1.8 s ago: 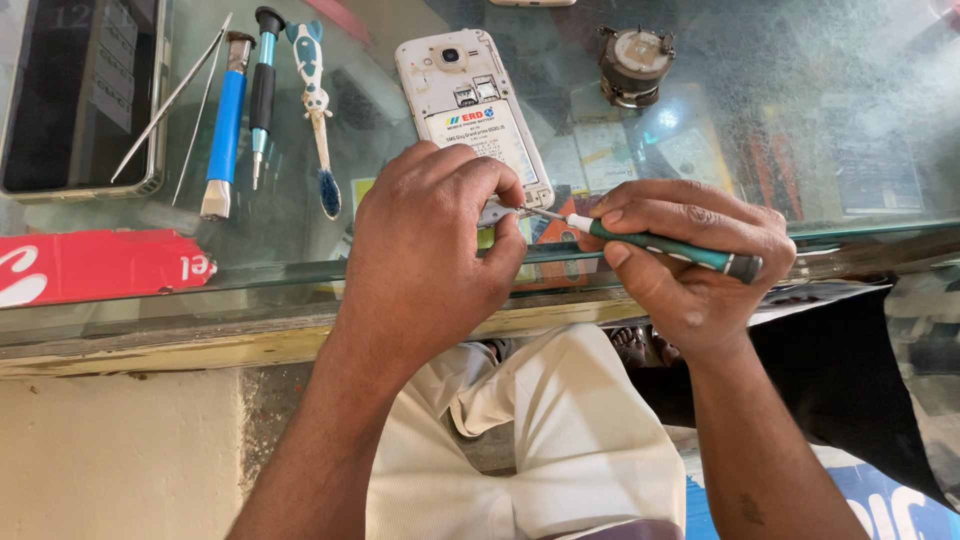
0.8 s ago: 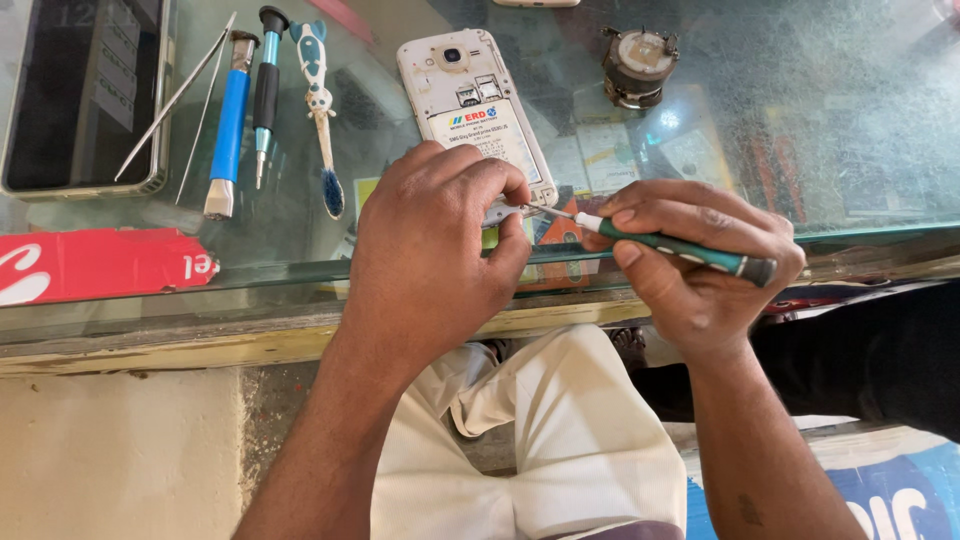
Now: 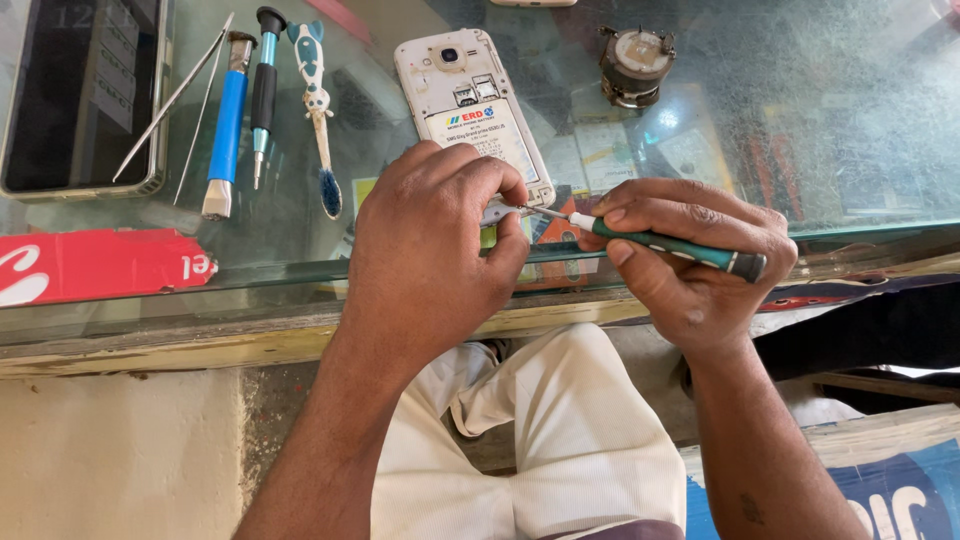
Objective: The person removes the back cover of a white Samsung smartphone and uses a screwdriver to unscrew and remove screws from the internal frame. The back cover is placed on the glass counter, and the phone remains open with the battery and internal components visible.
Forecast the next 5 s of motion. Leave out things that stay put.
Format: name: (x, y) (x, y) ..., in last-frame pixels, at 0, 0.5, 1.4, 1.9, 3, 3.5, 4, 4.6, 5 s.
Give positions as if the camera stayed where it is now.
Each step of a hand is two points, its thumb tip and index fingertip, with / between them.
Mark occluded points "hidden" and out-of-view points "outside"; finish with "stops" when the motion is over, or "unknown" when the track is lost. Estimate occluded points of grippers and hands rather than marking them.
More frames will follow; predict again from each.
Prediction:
green precision screwdriver: (663, 243) (665, 246) (676, 244) (700, 123) (630, 94) (632, 95) (635, 94) (629, 100) (613, 96)
right hand: (608, 234)/(620, 207) (609, 234)/(621, 211) (625, 235)/(635, 210) (669, 141)/(737, 65) (589, 147)/(730, 30) (594, 144)/(734, 30) (596, 141)/(734, 32) (567, 159)/(755, 22) (556, 174)/(711, 37)

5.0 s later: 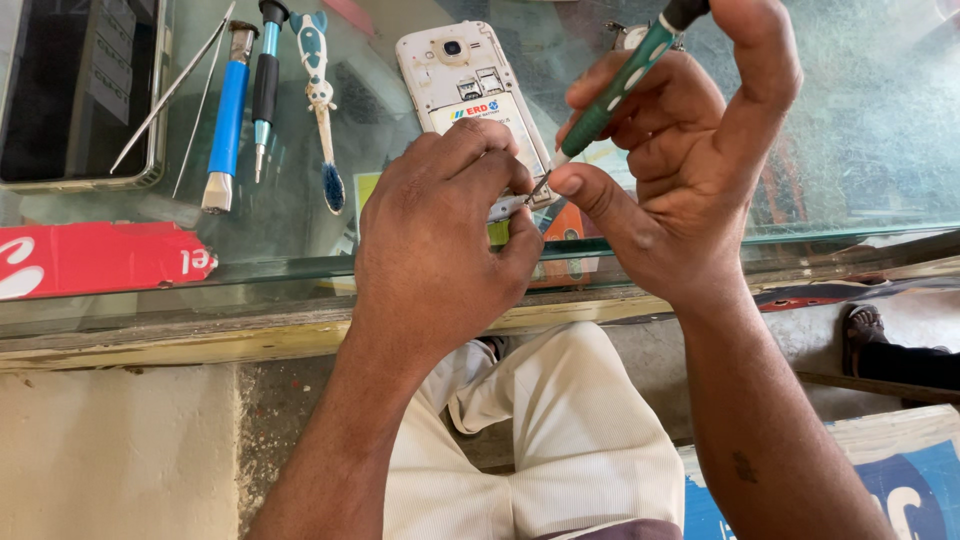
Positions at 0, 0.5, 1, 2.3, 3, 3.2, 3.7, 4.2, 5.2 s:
green precision screwdriver: (618, 90) (618, 86) (627, 88) (627, 88) (654, 82) (657, 82) (668, 113) (682, 155) (679, 176)
right hand: (558, 169)/(719, 30) (562, 165)/(675, 58) (561, 157)/(686, 69) (562, 172)/(634, 92) (599, 127)/(699, 75) (600, 139)/(711, 84) (593, 157)/(689, 63) (608, 177)/(650, 158) (601, 189)/(645, 174)

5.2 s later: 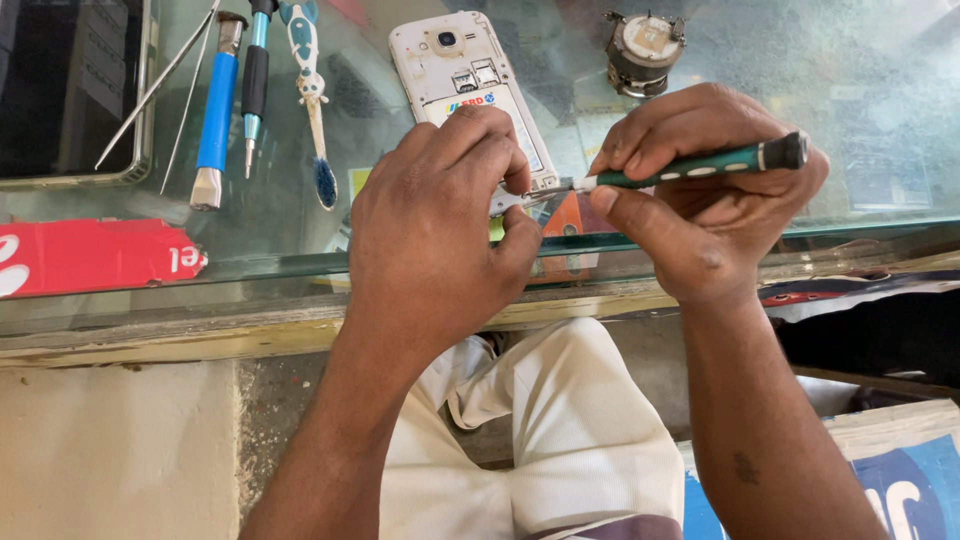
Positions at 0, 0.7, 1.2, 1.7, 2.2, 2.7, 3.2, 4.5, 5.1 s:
green precision screwdriver: (678, 170) (680, 168) (678, 168) (694, 166) (760, 109) (738, 94) (658, 270) (636, 284) (634, 281)
left hand: (514, 216)/(510, 192) (514, 220)/(507, 197) (514, 216)/(510, 192) (514, 217)/(509, 198) (517, 207)/(508, 193) (524, 174)/(520, 152) (510, 220)/(521, 187) (513, 208)/(513, 194) (508, 214)/(504, 201)
right hand: (599, 184)/(644, 168) (600, 181)/(640, 168) (592, 183)/(636, 171) (617, 182)/(660, 165) (701, 84)/(715, 87) (709, 71)/(691, 72) (603, 248)/(624, 226) (583, 243)/(612, 243) (575, 246)/(601, 238)

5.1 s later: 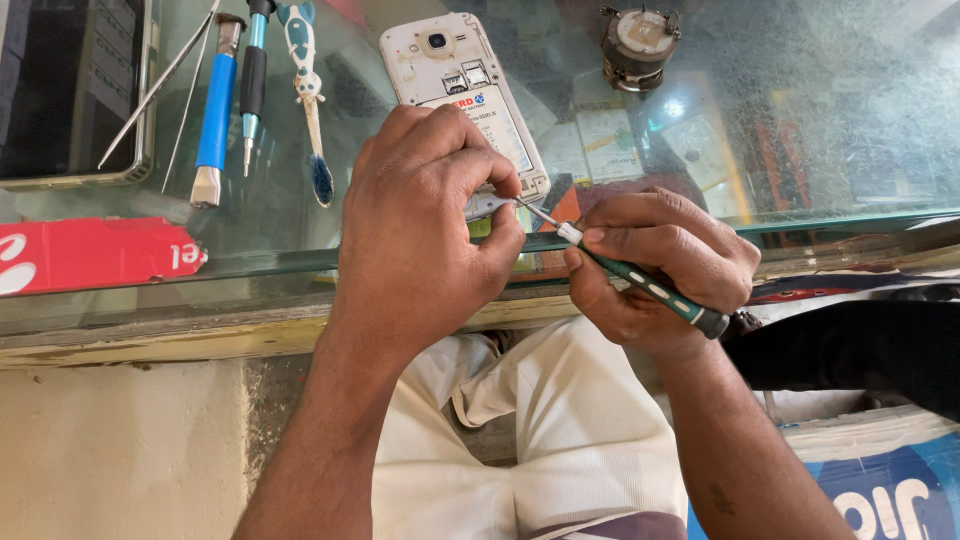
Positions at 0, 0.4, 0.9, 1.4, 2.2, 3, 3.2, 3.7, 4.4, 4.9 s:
green precision screwdriver: (633, 274) (631, 275) (629, 276) (630, 276) (631, 275) (642, 271) (645, 270) (632, 271) (660, 271) (683, 260)
right hand: (575, 240)/(600, 231) (574, 243)/(602, 239) (573, 239)/(597, 234) (574, 242)/(604, 239) (571, 241)/(599, 237) (582, 237)/(618, 235) (584, 237)/(614, 230) (571, 237)/(602, 230) (594, 238)/(632, 229) (621, 226)/(652, 214)

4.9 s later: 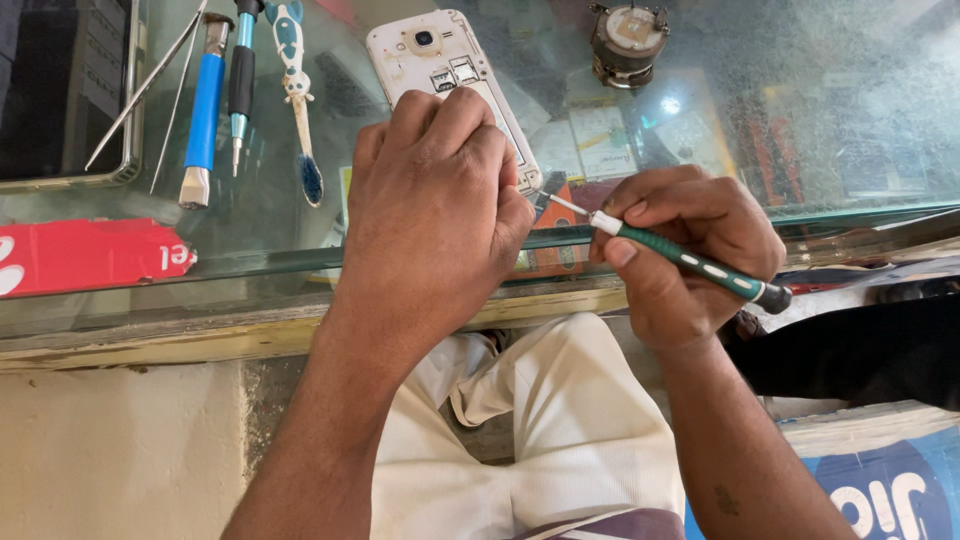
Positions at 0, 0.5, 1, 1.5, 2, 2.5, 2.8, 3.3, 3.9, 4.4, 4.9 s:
green precision screwdriver: (675, 255) (605, 205) (593, 217) (594, 219) (640, 221) (662, 211) (768, 69) (710, 68) (780, 73) (671, 150) (605, 90)
left hand: (515, 198)/(500, 189) (490, 195)/(491, 187) (502, 192)/(501, 183) (511, 186)/(495, 162) (541, 196)/(526, 170) (533, 176)/(511, 167) (432, 165)/(418, 145) (423, 181)/(420, 154) (422, 183)/(420, 153) (463, 209)/(467, 180) (473, 220)/(475, 186)
right hand: (613, 222)/(644, 209) (560, 188)/(567, 169) (550, 202)/(555, 174) (551, 196)/(555, 189) (545, 193)/(590, 200) (588, 186)/(628, 170) (690, 48)/(732, 16) (654, 68)/(676, 55) (717, 40)/(751, 21) (622, 139)/(611, 85) (536, 150)/(712, 3)

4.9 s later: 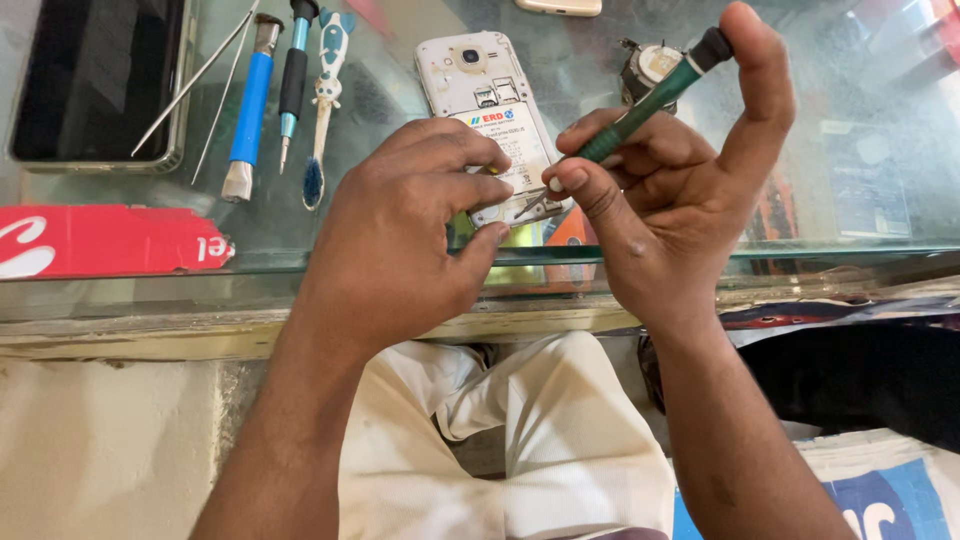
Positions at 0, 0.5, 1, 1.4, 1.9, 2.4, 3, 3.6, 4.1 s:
green precision screwdriver: (636, 116) (625, 108) (587, 103) (576, 130) (551, 179) (580, 105) (579, 102) (569, 103) (567, 98)
right hand: (564, 167)/(743, 43) (559, 172)/(711, 54) (563, 93)/(612, 55) (575, 135)/(597, 118) (575, 157)/(579, 118) (553, 156)/(558, 47) (533, 160)/outside (522, 187)/outside (522, 174)/outside

